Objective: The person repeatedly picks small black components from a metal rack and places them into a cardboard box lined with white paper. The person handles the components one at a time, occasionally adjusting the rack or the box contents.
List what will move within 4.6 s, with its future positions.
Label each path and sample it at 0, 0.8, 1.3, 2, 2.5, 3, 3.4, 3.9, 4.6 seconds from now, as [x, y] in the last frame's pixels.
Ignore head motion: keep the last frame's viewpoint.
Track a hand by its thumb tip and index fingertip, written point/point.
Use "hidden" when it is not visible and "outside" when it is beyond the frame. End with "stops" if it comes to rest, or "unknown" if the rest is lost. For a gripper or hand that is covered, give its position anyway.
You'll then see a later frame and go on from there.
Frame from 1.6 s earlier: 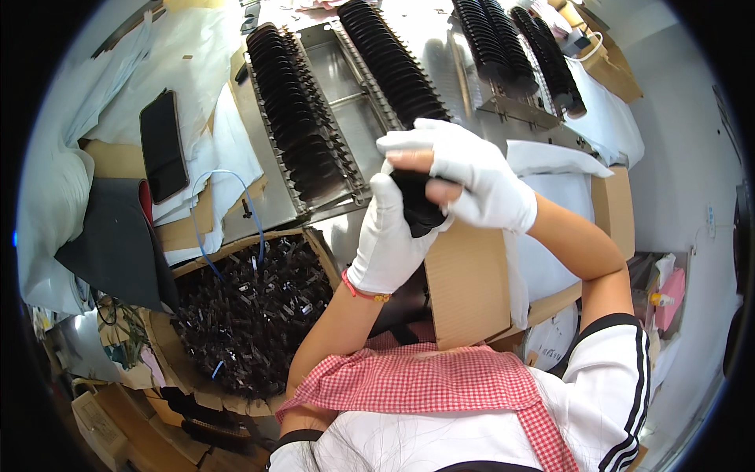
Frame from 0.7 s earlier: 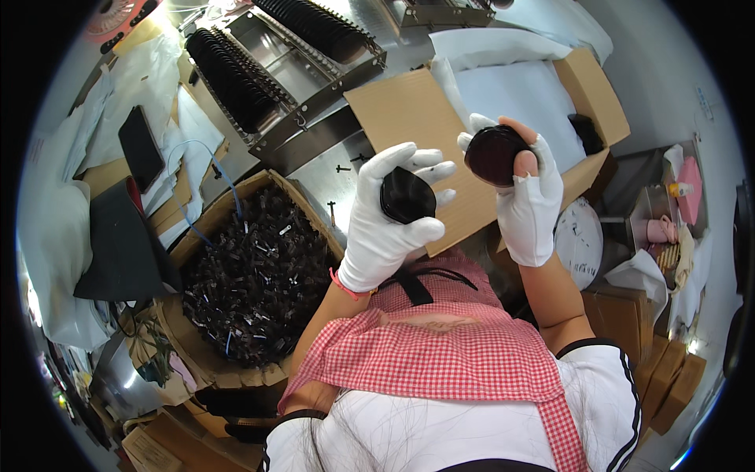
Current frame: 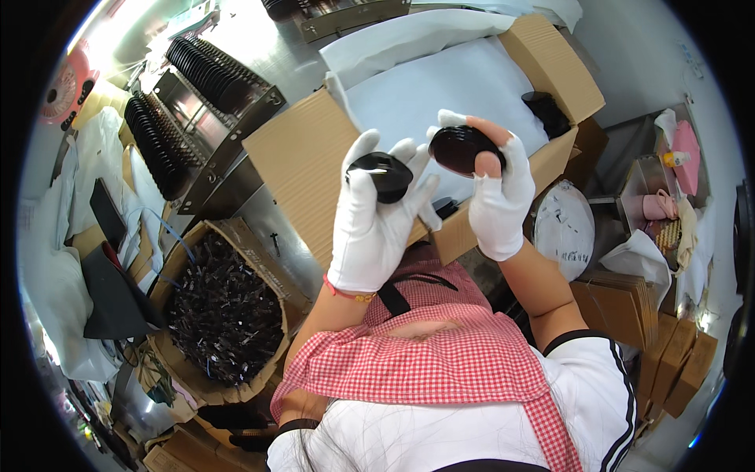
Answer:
stack of dark lenses: [381, 177] [511, 159] [488, 160] [445, 157] [500, 169] [447, 167] [495, 139] [529, 102] [536, 96]
small stack of dark lenses: [465, 150] [495, 148] [509, 147] [459, 138] hidden hidden hidden hidden hidden
single dark lens: hidden hidden hidden hidden [462, 123] [462, 123] [462, 123] [445, 145] [461, 142]
left hand: [355, 177]/[372, 135] [543, 168]/[498, 136] [465, 138]/[469, 138] [436, 132]/[437, 142] [483, 140]/[489, 144] [442, 153]/[441, 150] [477, 118]/[485, 114] [448, 160]/[441, 128] [452, 145]/[449, 141]
right hand: [473, 150]/[461, 121] [505, 187]/[500, 142] [502, 176]/[491, 122] [466, 155]/[449, 119] [501, 192]/[477, 133] [476, 163]/[479, 140] [491, 167]/[494, 139] [526, 100]/[519, 92] [485, 143]/[479, 122]

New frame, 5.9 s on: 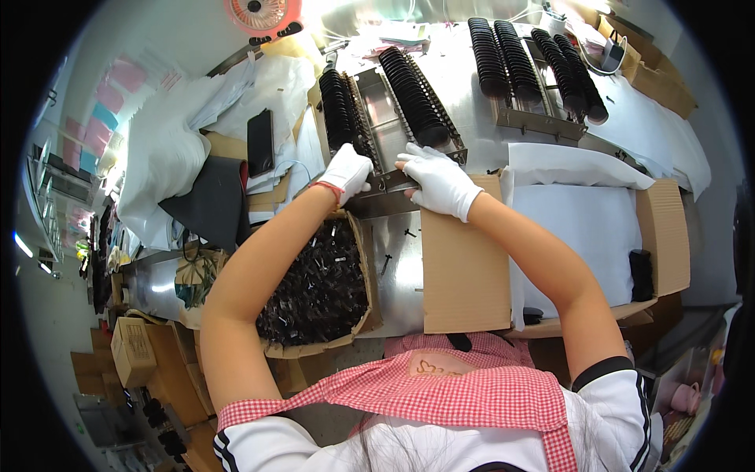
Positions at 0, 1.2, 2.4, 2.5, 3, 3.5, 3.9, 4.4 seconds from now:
stack of dark lenses: hidden [401, 172] [399, 167] [397, 158] [396, 160] [404, 160] [402, 155] [388, 168]
left hand: [368, 165]/[357, 162] [361, 142]/[352, 135] [354, 110]/[347, 109] [346, 111]/[339, 108] [345, 123]/[343, 113] [349, 97]/[343, 82] [340, 78]/[337, 66] [382, 164]/[390, 162]
right hand: [411, 192]/[401, 165] [398, 187]/[382, 168] [395, 185]/[381, 161] [389, 177]/[380, 147] [389, 174]/[382, 151] [399, 179]/[387, 160] [394, 175]/[383, 153] [375, 192]/[382, 138]

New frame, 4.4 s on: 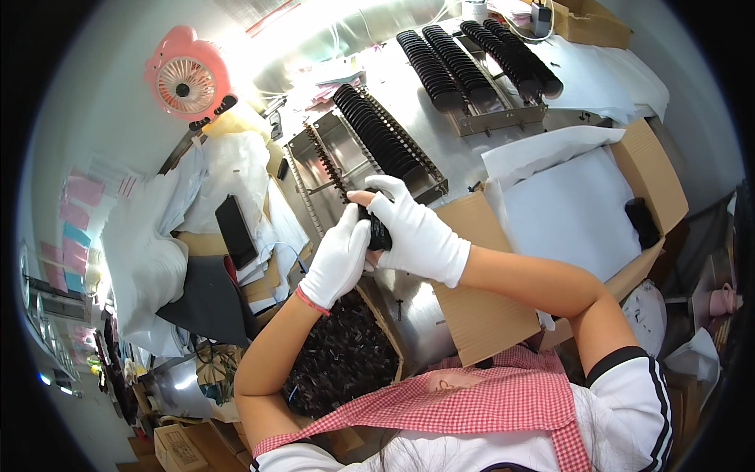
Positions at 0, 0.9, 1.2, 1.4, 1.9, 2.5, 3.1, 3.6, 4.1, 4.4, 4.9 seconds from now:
stack of dark lenses: [376, 230] [451, 194] [451, 188] [473, 188] [539, 230] [548, 300] [533, 301] [542, 299] stops
stack of dark lenses: hidden hidden hidden hidden hidden hidden hidden hidden hidden [371, 145] [384, 173]
left hand: [367, 224]/[373, 217] [422, 174]/[413, 183] [394, 172]/[385, 167] [411, 187]/[410, 185] [551, 218]/[528, 195] [558, 311]/[548, 296] [535, 266]/[535, 256] [381, 153]/[352, 131] [398, 147]/[385, 147] [374, 155]/[366, 152] [362, 136]/[340, 116]
right hand: [370, 255]/[359, 199] [443, 212]/[435, 185] [443, 205]/[437, 176] [452, 207]/[455, 167] [518, 249]/[542, 192] [576, 293]/[572, 284] [529, 283]/[518, 264] [382, 212]/[384, 196] [387, 225]/[400, 222] [387, 203]/[397, 161] [381, 185]/[372, 163]

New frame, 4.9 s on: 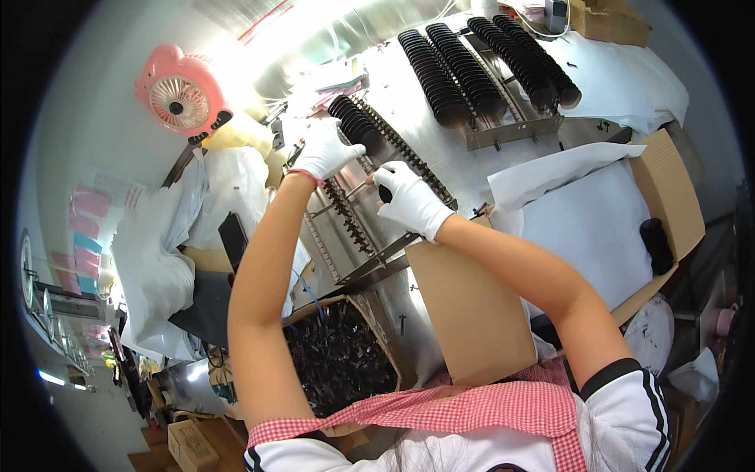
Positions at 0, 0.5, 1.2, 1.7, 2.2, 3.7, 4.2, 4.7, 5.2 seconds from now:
metal lens rack: [360, 195] [360, 195] [360, 195] [360, 195] [360, 195] [357, 191] [287, 228] [262, 328] [276, 370]
stack of dark lenses: [385, 192] [384, 199] [383, 189] [380, 196] [398, 183] hidden [545, 311] stops
thin metal rods: hidden hidden hidden hidden hidden hidden hidden [373, 322] [269, 301]
left hand: [362, 151]/[339, 128] [373, 133]/[363, 128] [352, 127]/[336, 107] [363, 113]/[355, 113] [391, 173]/[392, 164] [567, 279]/[555, 268] [338, 246]/[234, 289] [275, 354]/[220, 333] [284, 393]/[241, 371]
right hand: [381, 205]/[372, 182] [382, 211]/[372, 189] [377, 203]/[373, 178] [378, 207]/[369, 178] [383, 211]/[406, 149] [406, 226]/[406, 211] [378, 175]/[385, 189] [407, 281]/[413, 277] [312, 263]/[314, 263]

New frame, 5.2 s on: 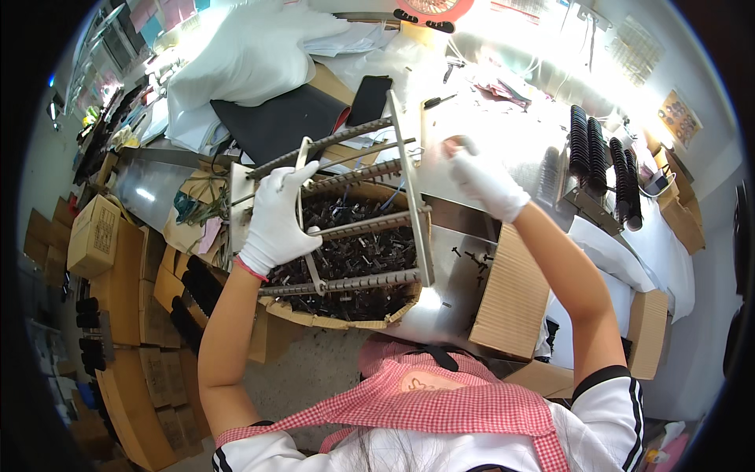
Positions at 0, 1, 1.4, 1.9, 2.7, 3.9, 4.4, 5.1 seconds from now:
metal lens rack: [333, 201] [338, 227] [401, 217] [366, 224] [549, 220] hidden hidden hidden
thin metal rods: [383, 149] [584, 242] [613, 286] [694, 335] hidden hidden hidden hidden
left hand: [313, 227]/[315, 166] [305, 241]/[312, 187] [350, 199]/[414, 177] [390, 216]/[395, 198] [511, 246]/[561, 194] [366, 228]/[375, 203] [382, 259]/[389, 239] [268, 351]/[268, 346]
right hand: [456, 155]/[450, 157] [632, 169]/[631, 176] [673, 233]/[671, 240] [708, 361]/[708, 353] [652, 243]/[660, 230] unknown

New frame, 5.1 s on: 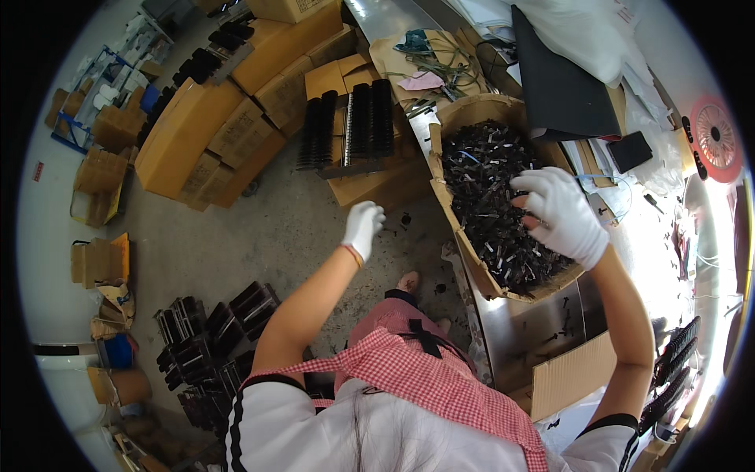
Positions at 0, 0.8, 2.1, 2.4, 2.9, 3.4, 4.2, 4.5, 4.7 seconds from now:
metal rack with four rows of lenses: [348, 130] [336, 124] [697, 293] [679, 301] [699, 293] [657, 285] [654, 279] stops
left hand: [374, 205]/[376, 202] [339, 170]/[338, 168] [625, 273]/[630, 310] [590, 291]/[589, 314] [605, 300]/[607, 302] [611, 300]/[630, 300] [614, 295]/[620, 301] [614, 295]/[620, 300] [621, 309]/[632, 303]
right hand: [528, 219]/[525, 204] [504, 262]/[503, 244] unknown

